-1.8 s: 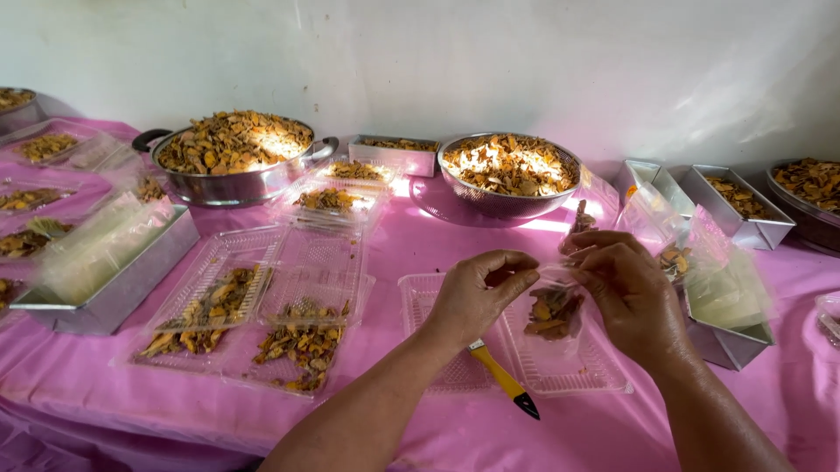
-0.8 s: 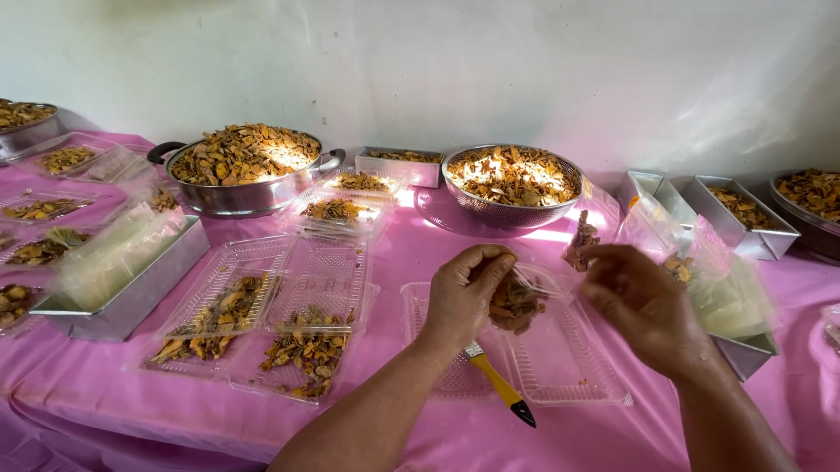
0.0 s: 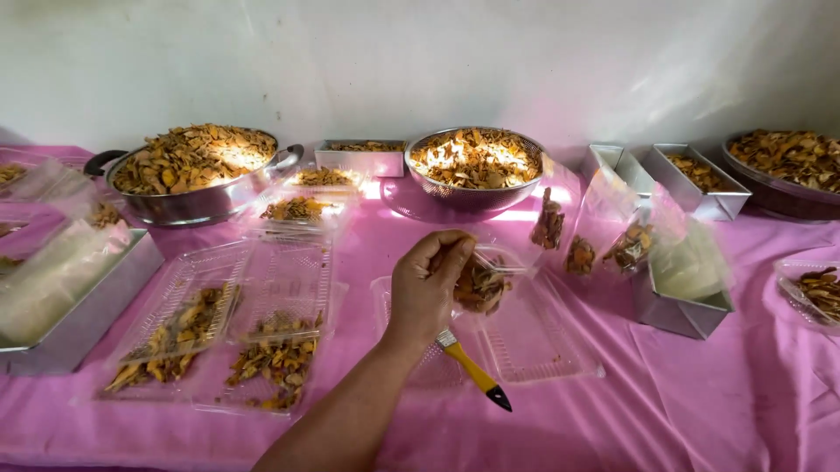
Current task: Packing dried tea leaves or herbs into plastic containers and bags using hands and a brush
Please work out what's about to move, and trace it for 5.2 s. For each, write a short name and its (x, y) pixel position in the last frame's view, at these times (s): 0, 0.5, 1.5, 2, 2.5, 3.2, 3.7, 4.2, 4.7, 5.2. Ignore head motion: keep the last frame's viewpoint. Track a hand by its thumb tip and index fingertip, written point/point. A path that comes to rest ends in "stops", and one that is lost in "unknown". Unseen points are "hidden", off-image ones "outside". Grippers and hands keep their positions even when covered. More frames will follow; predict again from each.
small clear zip bag of dried herbs: (483, 281) (484, 282) (496, 285) (495, 291) (502, 295) (504, 295) (497, 298) (503, 296) (509, 285) (500, 279)
left hand: (467, 238)/(472, 234) (471, 244)/(473, 241) (490, 262)/(487, 254) (489, 263)/(487, 256) (496, 269)/(496, 261) (502, 271)/(502, 265) (496, 269)/(494, 263) (496, 273)/(496, 264) (492, 260)/(495, 252) (483, 257)/(482, 248)
right hand: (518, 285)/(538, 235) (483, 283)/(496, 242) (512, 271)/(517, 267) (501, 277)/(505, 275) (508, 267)/(508, 265) (510, 268)/(511, 268) (506, 279)/(514, 285) (504, 274)/(514, 282) (527, 261)/(522, 256) (521, 265)/(518, 255)

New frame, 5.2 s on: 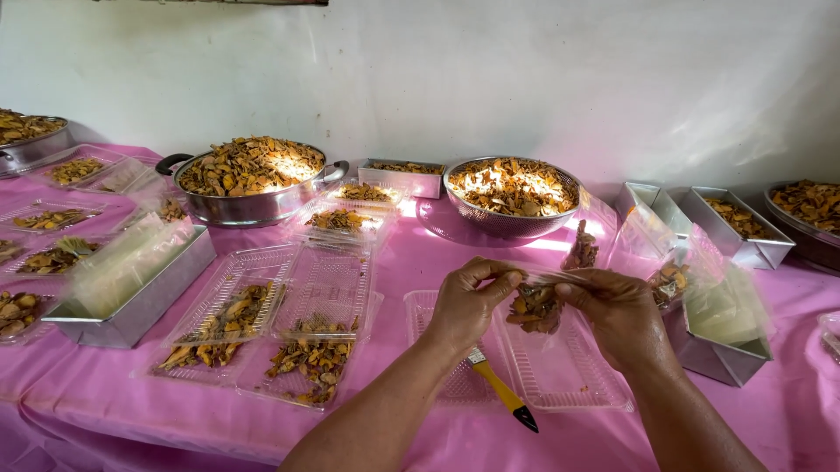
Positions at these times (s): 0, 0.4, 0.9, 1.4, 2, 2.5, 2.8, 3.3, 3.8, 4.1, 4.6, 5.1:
small clear zip bag of dried herbs: (535, 302) (534, 301) (523, 301) (530, 302) (534, 312) (536, 318) (539, 318) (535, 314) (534, 323) (535, 322) (545, 312) (538, 311)
left hand: (521, 279)/(520, 271) (518, 273)/(516, 266) (510, 266)/(507, 261) (512, 270)/(509, 270) (516, 277)/(510, 280) (527, 289)/(526, 284) (534, 296)/(533, 285) (534, 296)/(534, 286) (534, 305)/(533, 295) (538, 306)/(537, 294) (531, 290)/(531, 279) (519, 277)/(516, 272)
right hand: (556, 290)/(554, 280) (563, 283)/(576, 280) (558, 285)/(564, 279) (555, 286)/(559, 275) (542, 288)/(547, 277) (542, 292)/(548, 286) (544, 290)/(547, 286) (545, 293)/(548, 297) (538, 300)/(540, 304) (536, 301)/(535, 302) (553, 291)/(554, 291) (563, 285)/(565, 282)

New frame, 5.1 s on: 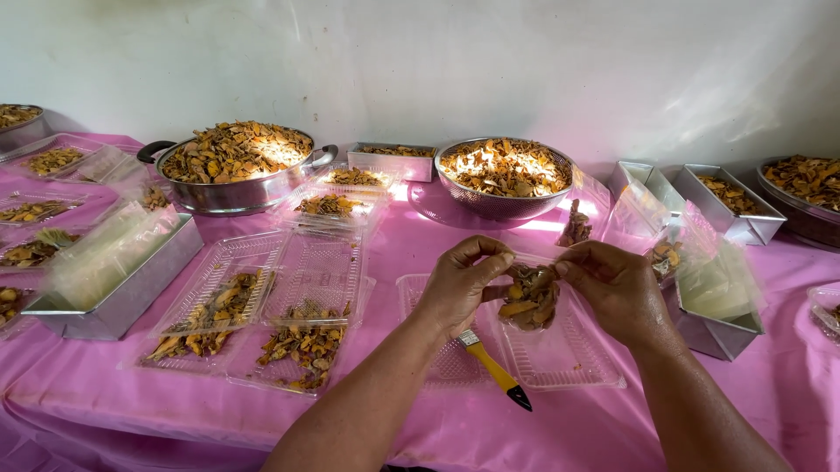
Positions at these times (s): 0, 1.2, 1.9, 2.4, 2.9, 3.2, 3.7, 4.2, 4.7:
small clear zip bag of dried herbs: (530, 291) (518, 269) (543, 250) (552, 262) (750, 204) (739, 215) (616, 255) (612, 257) (607, 265)
left hand: (510, 257)/(507, 252) (493, 236)/(491, 234) (526, 277)/(525, 252) (524, 290)/(530, 262) (518, 321)/(530, 297) (522, 324)/(537, 301) (522, 329)/(530, 318) (517, 326)/(527, 317) (447, 302)/(452, 291)
right hand: (555, 264)/(558, 261) (549, 269)/(551, 264) (576, 245)/(567, 236) (568, 260)/(571, 244) (734, 216)/(766, 209) (726, 211)/(750, 218) (595, 264)/(614, 249) (593, 261)/(623, 241) (497, 335)/(475, 338)

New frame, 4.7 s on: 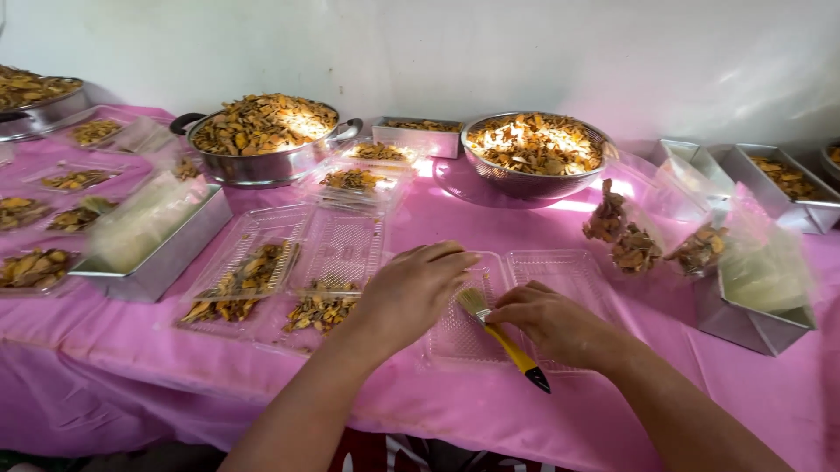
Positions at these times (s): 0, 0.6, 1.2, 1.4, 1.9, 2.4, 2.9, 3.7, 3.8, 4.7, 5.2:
yellow-handled brush: (507, 342) (519, 297) (583, 262) (589, 258) (650, 224) (637, 235) (617, 242) (401, 353) (430, 353) (623, 311) (607, 313)
empty clear clamshell container: (514, 309) (510, 320) (504, 309) (506, 315) (483, 246) (302, 246) (294, 234) (305, 211) (301, 210) (289, 253) (294, 254)
empty clear clamshell container: (293, 253) (293, 253) (293, 253) (293, 253) (293, 253) (293, 253) (291, 243) (304, 215) (301, 214) (289, 256) (293, 256)
clear clamshell container with dried herbs: (278, 298) (278, 298) (278, 298) (278, 298) (278, 298) (278, 298) (278, 298) (299, 301) (322, 308) (501, 344) (501, 344)
left hand: (466, 280)/(472, 270) (498, 403)/(514, 379) (515, 373)/(533, 366) (512, 365)/(522, 364) (463, 305)/(488, 288) (281, 295)/(307, 275) (277, 286)/(295, 268) (271, 243)/(293, 223) (262, 239)/(290, 222) (275, 308)/(295, 285) (339, 304)/(351, 269)
right hand: (516, 316)/(494, 318) (519, 305)/(506, 280) (573, 248)/(573, 227) (579, 247)/(581, 225) (648, 209)/(656, 197) (637, 222)/(639, 208) (613, 239)/(614, 211) (409, 353)/(369, 350) (426, 363)/(392, 352) (604, 323)/(610, 334) (587, 320)/(586, 324)

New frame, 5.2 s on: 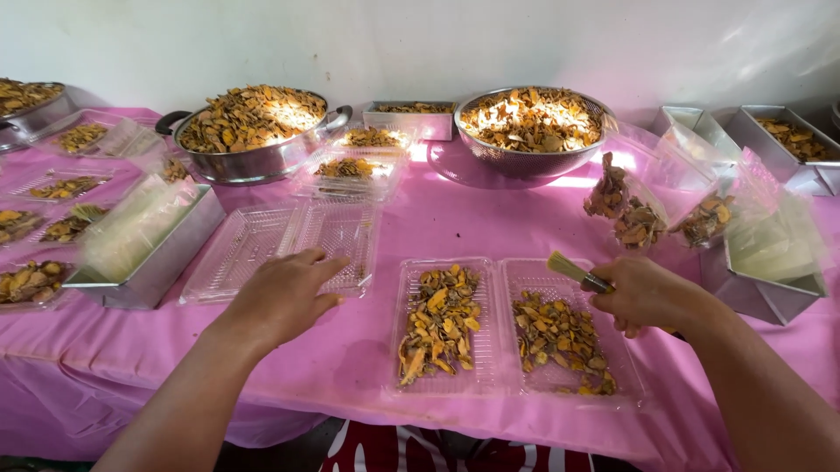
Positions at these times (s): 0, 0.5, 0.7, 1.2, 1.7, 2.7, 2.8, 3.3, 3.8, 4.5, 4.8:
yellow-handled brush: (613, 292) (638, 255) (623, 258) (598, 276) (613, 267) (564, 289) (575, 283) (568, 287) (615, 279) (598, 256) (608, 254)
left hand: (338, 298)/(348, 262) (508, 314)/(507, 323) (534, 340)/(526, 329) (524, 333)/(533, 322) (500, 405)/(533, 384) (500, 382)/(531, 374) (501, 382)/(530, 374) (495, 383)/(531, 370) (492, 381)/(533, 370) (494, 385)/(531, 370) (508, 399)/(530, 369)
right hand: (593, 300)/(592, 303) (607, 259)/(604, 255) (601, 259)/(596, 232) (578, 288)/(592, 276) (604, 256)/(581, 255) (541, 296)/(540, 304) (556, 290)/(551, 302) (552, 293)/(544, 301) (589, 284)/(582, 312) (574, 259)/(559, 278) (594, 257)/(582, 273)

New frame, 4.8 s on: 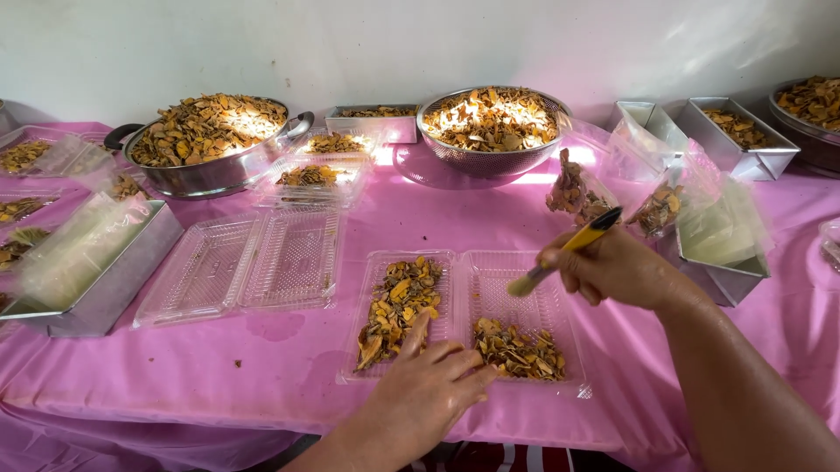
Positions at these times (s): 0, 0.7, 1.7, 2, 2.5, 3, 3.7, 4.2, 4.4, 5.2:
yellow-handled brush: (566, 250) (561, 240) (570, 231) (599, 214) (596, 215) (595, 217) (592, 221) (582, 231) (593, 243) (608, 218)
small dried herb piece: hidden hidden hidden hidden hidden hidden (497, 326) (487, 260) (489, 264) (492, 266)
left hand: (476, 403)/(496, 371) (470, 294)/(483, 290) (496, 262)/(497, 258) (490, 256)/(496, 259) (506, 315)/(504, 315) (471, 324)/(478, 332) (494, 325)/(497, 328) (476, 269)/(478, 259) (481, 270)/(479, 258) (483, 265)/(481, 272)
right hand: (552, 255)/(542, 271) (544, 243)/(539, 238) (556, 222)/(546, 230) (574, 207)/(569, 217) (571, 210)/(565, 216) (570, 214)/(566, 219) (568, 219)/(561, 224) (559, 236)/(552, 229) (559, 244)/(545, 236) (586, 217)/(571, 223)

